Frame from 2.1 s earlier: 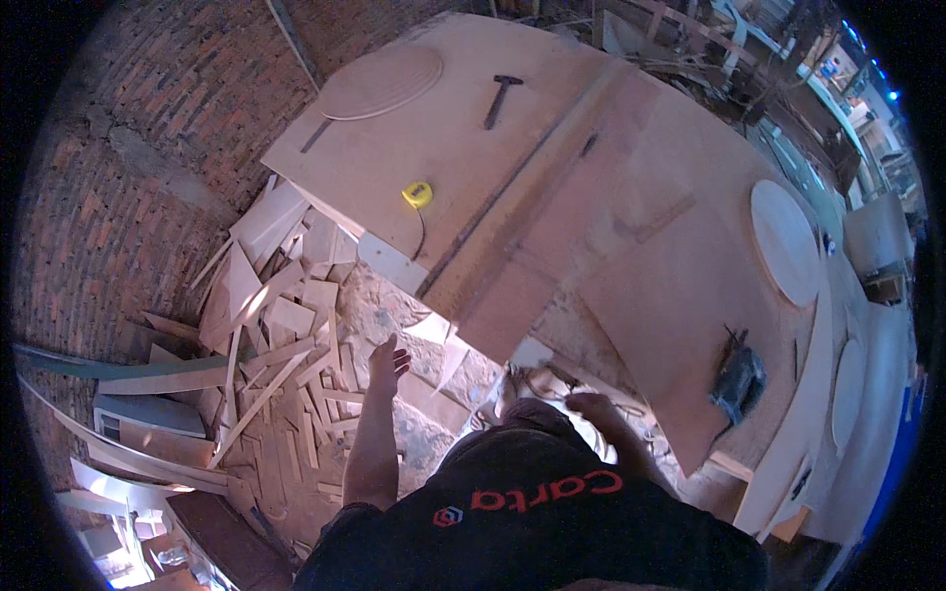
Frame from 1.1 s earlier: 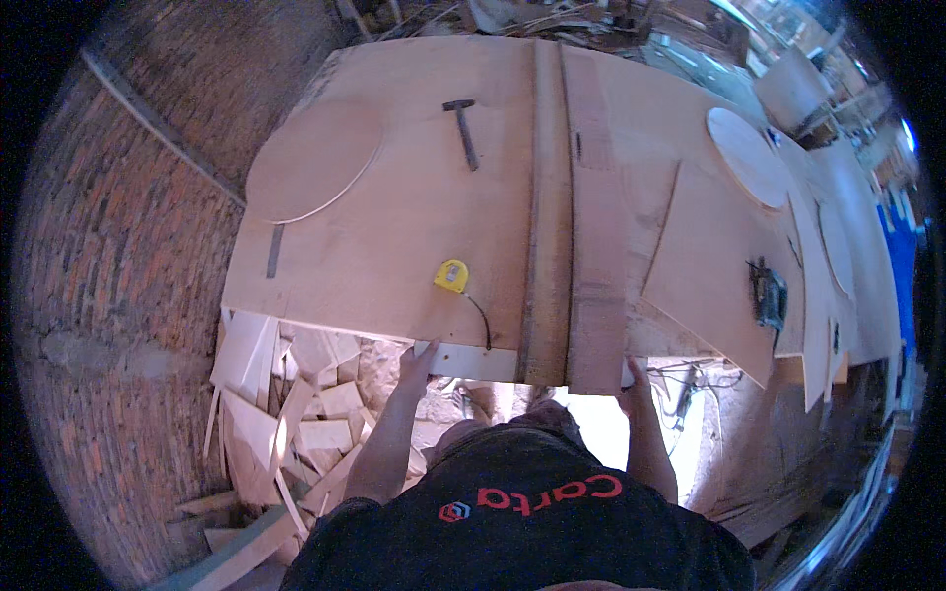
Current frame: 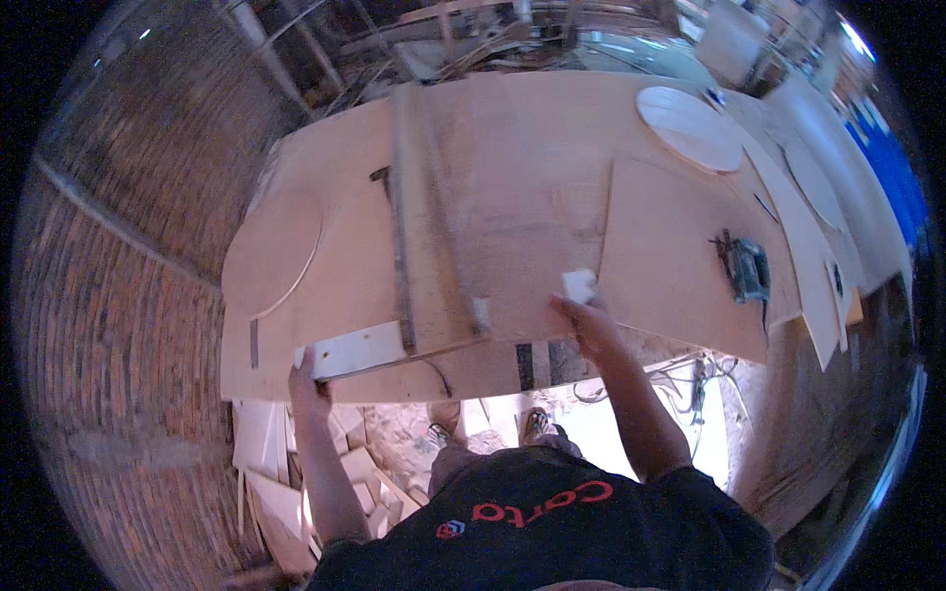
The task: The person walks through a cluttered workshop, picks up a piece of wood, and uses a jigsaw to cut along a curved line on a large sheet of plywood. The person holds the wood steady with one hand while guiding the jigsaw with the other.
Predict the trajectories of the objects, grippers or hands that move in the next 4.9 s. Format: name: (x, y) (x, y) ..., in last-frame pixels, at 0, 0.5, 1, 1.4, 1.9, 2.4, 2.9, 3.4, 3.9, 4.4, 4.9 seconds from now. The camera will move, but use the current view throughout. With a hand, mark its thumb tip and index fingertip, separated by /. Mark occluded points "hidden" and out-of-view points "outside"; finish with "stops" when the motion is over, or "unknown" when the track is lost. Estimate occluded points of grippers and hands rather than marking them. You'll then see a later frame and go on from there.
wooden saw fence with white crosspiece and plywood strip: (461, 244) (400, 193) (403, 188) (403, 188) (403, 188) (403, 188) (403, 188) (403, 188) (403, 188) (403, 188) hidden
teal corded jigsaw: (745, 267) (745, 267) (745, 267) (745, 267) (745, 267) (745, 267) (754, 268) (748, 264) (784, 280) (830, 313) (833, 310)
square plywood sheet: (677, 254) (677, 254) (677, 254) (677, 254) (677, 254) (677, 254) (677, 254) (677, 254) (677, 274) (674, 332) (659, 289)
left hand: (305, 350)/(308, 348) (273, 291)/(279, 290) (295, 322)/(295, 333) (454, 380)/(450, 383) (574, 368)/(564, 368) (664, 379)/(652, 376) (678, 373)/(674, 379) (685, 355)/(684, 359) (686, 346)/(683, 348) (675, 415)/(672, 413) (678, 382)/(672, 385)
right hand: (553, 299)/(557, 289) (430, 234)/(441, 232) (512, 402)/(521, 397) (569, 465)/(577, 455) (677, 488)/(684, 480) (732, 445)/(734, 439) (748, 279)/(747, 275) (739, 225)/(729, 237) (770, 253)/(764, 254) (831, 290)/(827, 287) (817, 281)/(809, 271)

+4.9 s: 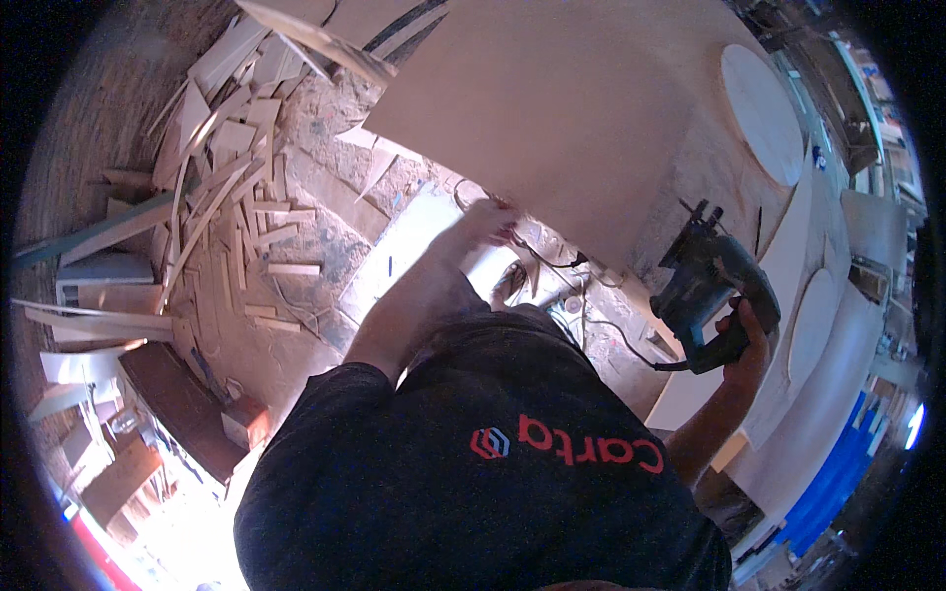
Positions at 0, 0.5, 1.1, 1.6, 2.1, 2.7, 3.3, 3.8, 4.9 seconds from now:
teal corded jigsaw: (712, 293) (534, 244) (491, 194) (491, 200) (486, 200) (493, 196) (500, 195) (497, 188) (489, 182)
square plywood sheet: (540, 111) (511, 129) (519, 114) (499, 113) (497, 102) (506, 97) (501, 97) stops
left hand: (480, 220)/(479, 225) (372, 133)/(358, 136) (374, 97)/(364, 100) (367, 107)/(358, 113) (376, 98)/(361, 106) (377, 102)/(363, 104) (372, 97)/(342, 82) (370, 100)/(341, 87) (377, 97)/(348, 88)
right hand: (731, 295)/(732, 278) (580, 283)/(580, 230) (527, 221)/(537, 177) (526, 217)/(537, 173) (520, 216)/(527, 170) (515, 199)/(521, 159) (515, 194)/(523, 156) (512, 189)/(517, 149) (501, 183)/(510, 144)

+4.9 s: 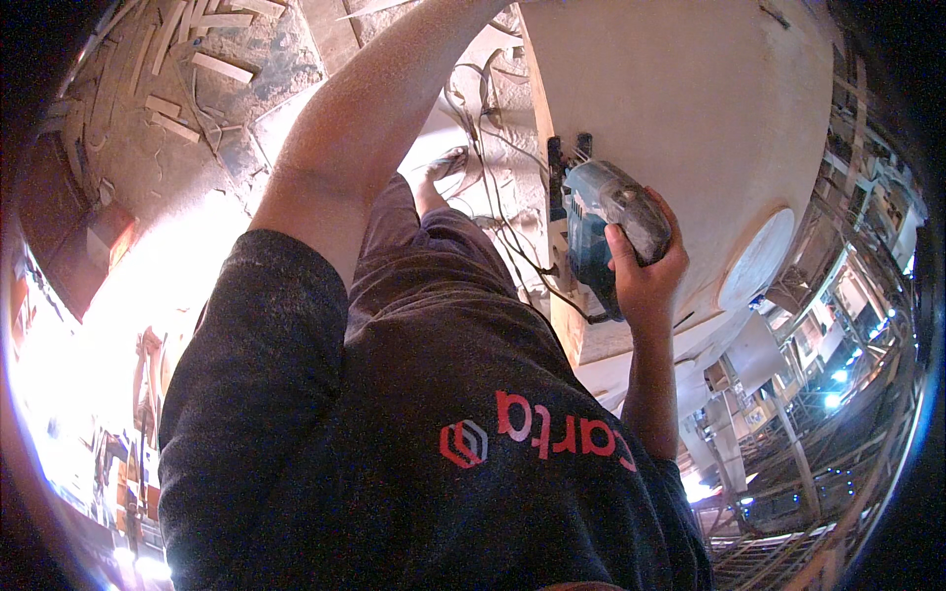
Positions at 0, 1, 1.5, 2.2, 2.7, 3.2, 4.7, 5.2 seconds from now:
teal corded jigsaw: (608, 223) (610, 217) (610, 215) (612, 209) (613, 203) (612, 198) (606, 204) (605, 211)
square plywood sheet: (653, 112) (652, 108) (651, 106) (649, 102) (647, 98) stops
left hand: outside outside outside outside outside outside (569, 12)/outside (548, 38)/(506, 7)
right hand: (611, 228)/(642, 196) (613, 223)/(644, 192) (612, 221)/(645, 190) (614, 217)/(647, 185) (613, 214)/(647, 180) (614, 207)/(650, 175) (607, 209)/(644, 183) (604, 222)/(640, 187)

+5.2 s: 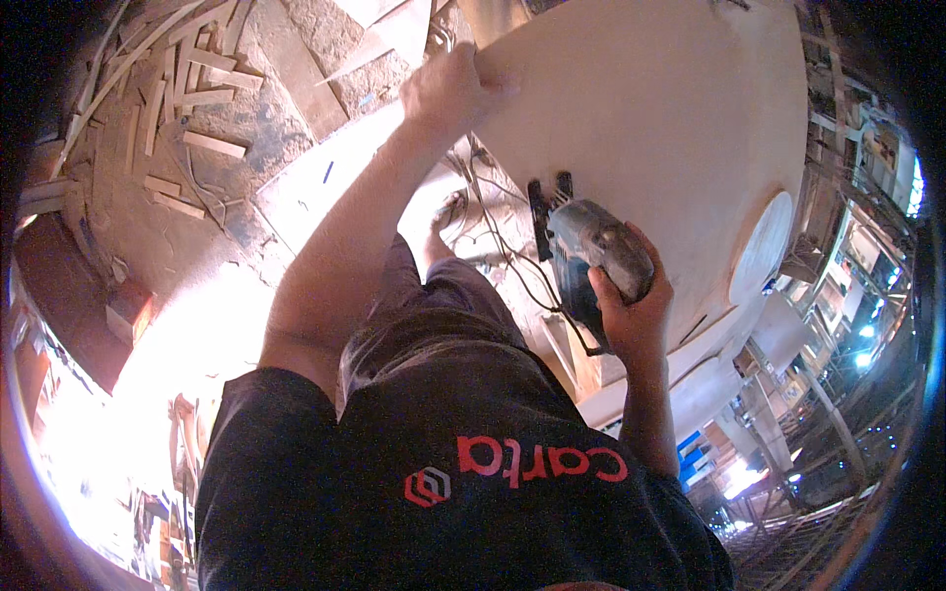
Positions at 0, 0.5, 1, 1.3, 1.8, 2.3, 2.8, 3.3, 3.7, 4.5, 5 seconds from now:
square plywood sheet: (624, 130) (618, 149) (617, 153) (617, 152) (618, 151) (617, 150) (616, 147) (610, 145) (613, 142) stops
left hand: (514, 94)/(468, 67) (504, 113)/(462, 87) (512, 87)/(480, 84) (516, 88)/(485, 82) (518, 88)/(485, 82) (522, 88)/(488, 84) (519, 90)/(486, 82) (509, 107)/(467, 95) stops
right hand: (594, 272)/(625, 229) (601, 287)/(627, 242) (604, 285)/(630, 240) (605, 282)/(629, 238) (604, 278)/(628, 235) (604, 273)/(630, 232) (606, 266)/(632, 225) (598, 272)/(622, 227) (599, 268)/(625, 224) (603, 260)/(629, 216) (603, 254)/(629, 212)

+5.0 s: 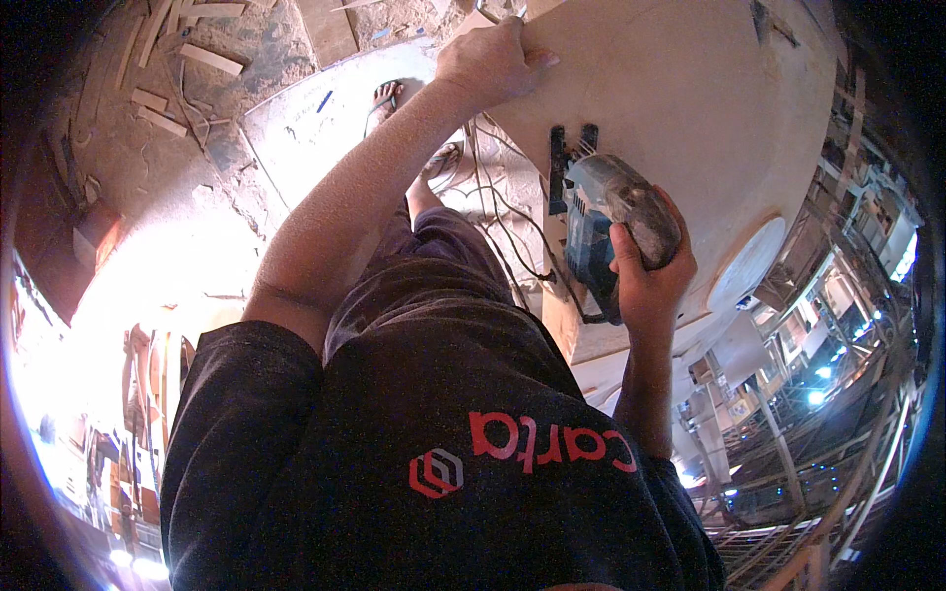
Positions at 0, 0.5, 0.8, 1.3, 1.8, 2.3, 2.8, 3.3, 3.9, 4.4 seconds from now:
teal corded jigsaw: (613, 222) (613, 219) (615, 216) (614, 217) (611, 215) (611, 211) (615, 206) (616, 201) (619, 196) (613, 218)
square plywood sheet: (647, 115) (647, 113) (648, 110) (648, 105) (648, 103) (646, 101) (651, 99) (653, 95) (646, 100) (640, 116)
left hand: (553, 62)/(509, 39) (555, 65)/(508, 41) (556, 65)/(508, 43) (557, 68)/(507, 50) (547, 73)/(500, 54) (548, 74)/(502, 54) (551, 72)/(506, 50) (554, 71)/(506, 52) (543, 73)/(500, 58) (524, 112)/(484, 103)
right hand: (620, 225)/(653, 191) (616, 222)/(650, 191) (622, 218)/(656, 186) (617, 222)/(654, 191) (610, 229)/(648, 195) (610, 226)/(650, 191) (615, 218)/(655, 185) (619, 209)/(658, 178) (624, 199)/(659, 164) (615, 229)/(647, 182)

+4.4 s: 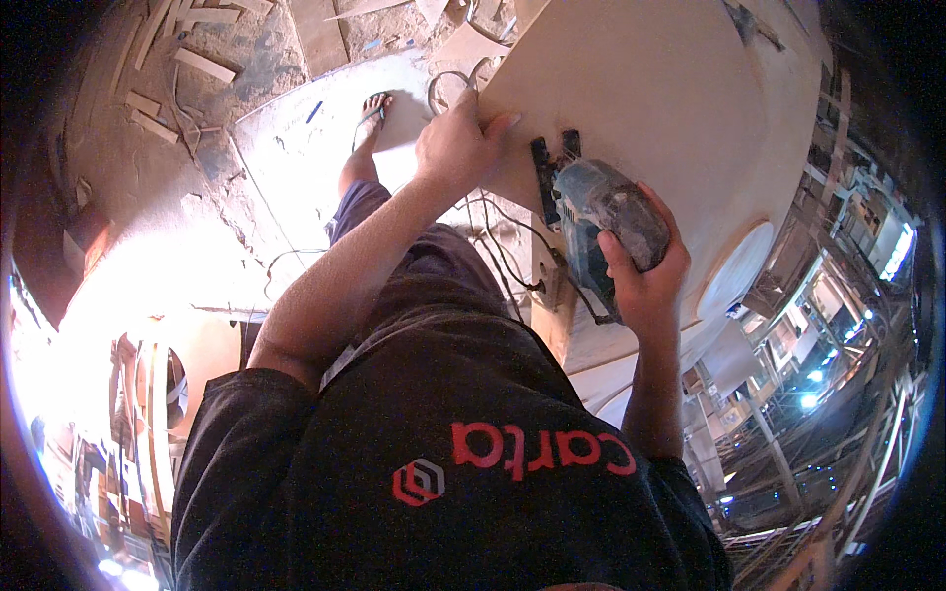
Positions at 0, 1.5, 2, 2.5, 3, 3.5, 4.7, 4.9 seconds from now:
teal corded jigsaw: (603, 223) (604, 216) (607, 211) (606, 207) (607, 201) (608, 195) (605, 197) (605, 223)
square plywood sheet: (628, 123) (630, 120) (632, 112) (632, 108) (632, 103) (631, 99) (647, 91) (643, 99)
left hand: (513, 119)/(473, 111) (518, 120)/(476, 114) (518, 120)/(477, 114) (519, 121)/(478, 115) (523, 126)/(476, 113) (522, 126)/(478, 114) (518, 98)/(492, 103) (516, 135)/(493, 139)
right hand: (606, 233)/(637, 187) (607, 221)/(639, 185) (608, 216)/(641, 180) (611, 212)/(646, 177) unknown

